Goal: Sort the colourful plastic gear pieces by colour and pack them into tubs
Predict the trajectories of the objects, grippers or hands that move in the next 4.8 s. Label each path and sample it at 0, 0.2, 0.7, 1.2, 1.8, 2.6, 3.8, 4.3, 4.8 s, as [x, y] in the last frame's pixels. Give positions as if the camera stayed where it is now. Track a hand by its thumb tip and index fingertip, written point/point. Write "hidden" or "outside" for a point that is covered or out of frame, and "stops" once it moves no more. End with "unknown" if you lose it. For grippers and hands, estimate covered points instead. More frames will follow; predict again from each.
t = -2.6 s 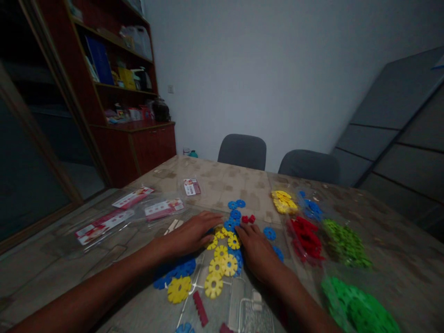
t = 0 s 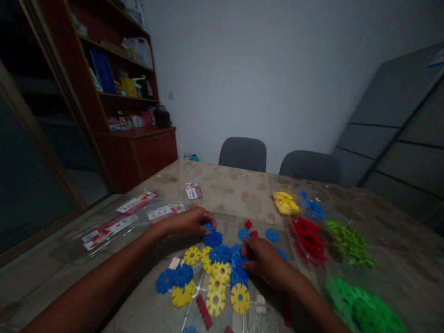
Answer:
bunch of blue gears: [212, 236] [211, 234] [213, 236] [211, 235] [213, 250] [233, 246] [313, 209] stops
left hand: [209, 236]/[214, 234] [205, 231]/[212, 228] [208, 241]/[217, 235] [207, 242]/[211, 231] [208, 269]/[215, 248] [231, 256]/[224, 237] [214, 230]/[218, 226] [192, 242]/[204, 226] [200, 251]/[208, 241]
right hand: [248, 268]/[243, 257] [244, 272]/[240, 254] [251, 265]/[244, 257] [251, 273]/[245, 257] [251, 267]/[249, 261] [232, 247]/[237, 243] [319, 190]/[319, 194] [256, 302]/[242, 279] [234, 279]/[229, 272]

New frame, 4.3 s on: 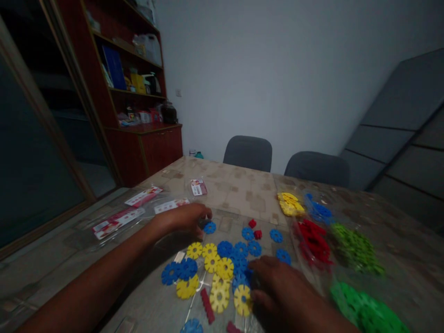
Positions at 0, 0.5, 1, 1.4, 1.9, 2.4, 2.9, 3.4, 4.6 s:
bunch of blue gears: hidden hidden hidden hidden [238, 269] [238, 269] [238, 269] [242, 258] [241, 272]
left hand: [197, 238]/[209, 223] [204, 247]/[212, 238] [201, 257]/[217, 249] [203, 253]/[210, 246] [184, 251]/[198, 243] [191, 250]/[202, 246] [205, 252]/[205, 246] [211, 248]/[214, 234] [218, 260]/[230, 248]
right hand: [259, 300]/[245, 277] [238, 276]/[232, 269] [246, 268]/[242, 268] [255, 305]/[254, 290] [256, 293]/[252, 285] [261, 278]/[255, 281] [242, 281]/[239, 263] [249, 255]/[242, 246] [242, 286]/[241, 267]

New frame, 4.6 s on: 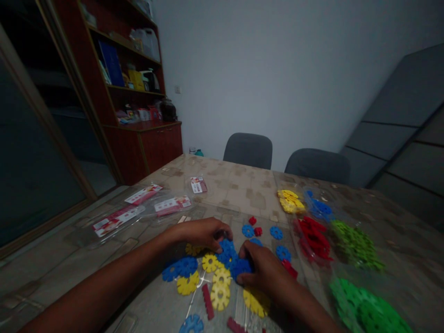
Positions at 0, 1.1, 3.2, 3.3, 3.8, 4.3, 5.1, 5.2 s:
bunch of blue gears: [241, 268] [250, 247] [322, 210] [322, 210] [322, 210] [322, 210] hidden hidden
bunch of red toothed bars: hidden hidden [238, 278] [244, 285] [246, 281] [252, 298] [252, 305] [251, 308]
dark blue gear: [171, 271] [171, 271] [188, 282] [189, 283] [190, 276] stops
left hand: [218, 256]/[230, 245] [223, 250]/[232, 241] [202, 272]/[223, 254] [213, 266]/[231, 249] [212, 272]/[222, 268] outside [245, 310]/[251, 306] [246, 312]/[252, 310]
right hand: [242, 282]/[241, 263] [252, 253]/[252, 247] [249, 288]/[239, 277] [254, 279]/[243, 272] [248, 319]/[250, 317] [291, 278]/[277, 268] [274, 294]/[261, 272] [275, 294]/[259, 266]

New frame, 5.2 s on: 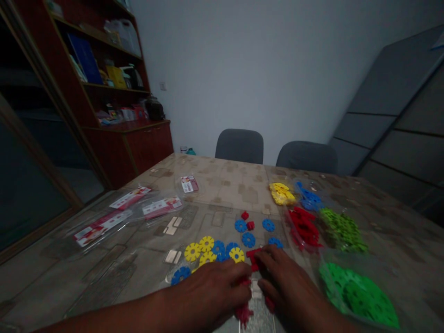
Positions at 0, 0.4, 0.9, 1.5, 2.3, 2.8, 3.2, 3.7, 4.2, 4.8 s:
bunch of red toothed bars: [244, 302] [246, 300] [248, 298] [294, 219] [304, 221] [304, 221] hidden hidden hidden hidden
red H-shaped piece: [254, 260] [252, 270] [263, 265] [325, 226] hidden hidden hidden hidden hidden hidden
dark blue gear: [180, 276] [180, 276] [180, 276] [180, 276] [180, 276] [193, 277] [195, 271] stops
left hand: [240, 306]/[245, 303] [244, 314]/[246, 306] [244, 299]/[253, 294] [287, 226]/[296, 220] [221, 224]/[225, 222] [189, 270]/[208, 250] [201, 250]/[215, 244] [215, 235]/[223, 236] [238, 235]/[242, 226] [245, 240]/[249, 233]
right hand: [268, 285]/[252, 260] [257, 272]/[247, 263] [267, 268]/[258, 255] [320, 229]/[313, 218] [313, 244]/[297, 234] [270, 272]/[254, 262] [266, 252]/[248, 243] [275, 235]/[264, 223] [267, 235]/[263, 230] [276, 234]/[266, 231]

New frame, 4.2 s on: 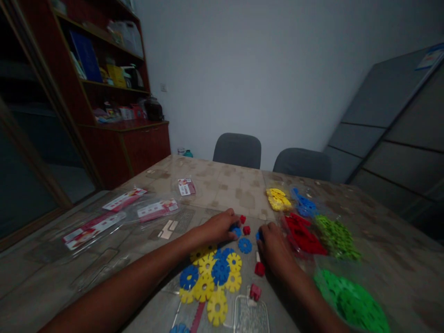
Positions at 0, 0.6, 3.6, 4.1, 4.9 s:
bunch of blue gears: [221, 271] [221, 271] [221, 280] [215, 274] [308, 196]
left hand: [234, 241]/[238, 231] [241, 246]/[246, 238] unknown
right hand: [263, 241]/[259, 236] [272, 241]/[263, 237] [229, 290]/[220, 270] [223, 286]/[221, 269] [303, 197]/[301, 193]

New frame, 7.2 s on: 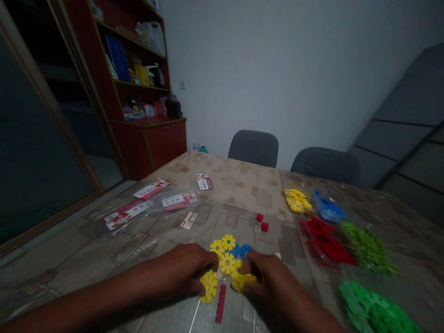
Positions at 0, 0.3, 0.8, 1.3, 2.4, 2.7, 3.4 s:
bunch of yellow gears: [243, 281] [255, 287] [252, 282] [254, 261] [247, 269] [240, 268] [306, 190]
left hand: [197, 294]/[213, 280] [198, 303]/[213, 281] [196, 293]/[209, 277] [214, 282]/[225, 272] [227, 282]/[228, 268] [231, 277]/[230, 265] [219, 229]/[222, 224]
right hand: [256, 292]/[250, 282] [266, 293]/[253, 276] [257, 297]/[259, 280] [260, 276]/[253, 253] [255, 281]/[247, 273] [250, 283]/[241, 281] [301, 190]/[303, 189]

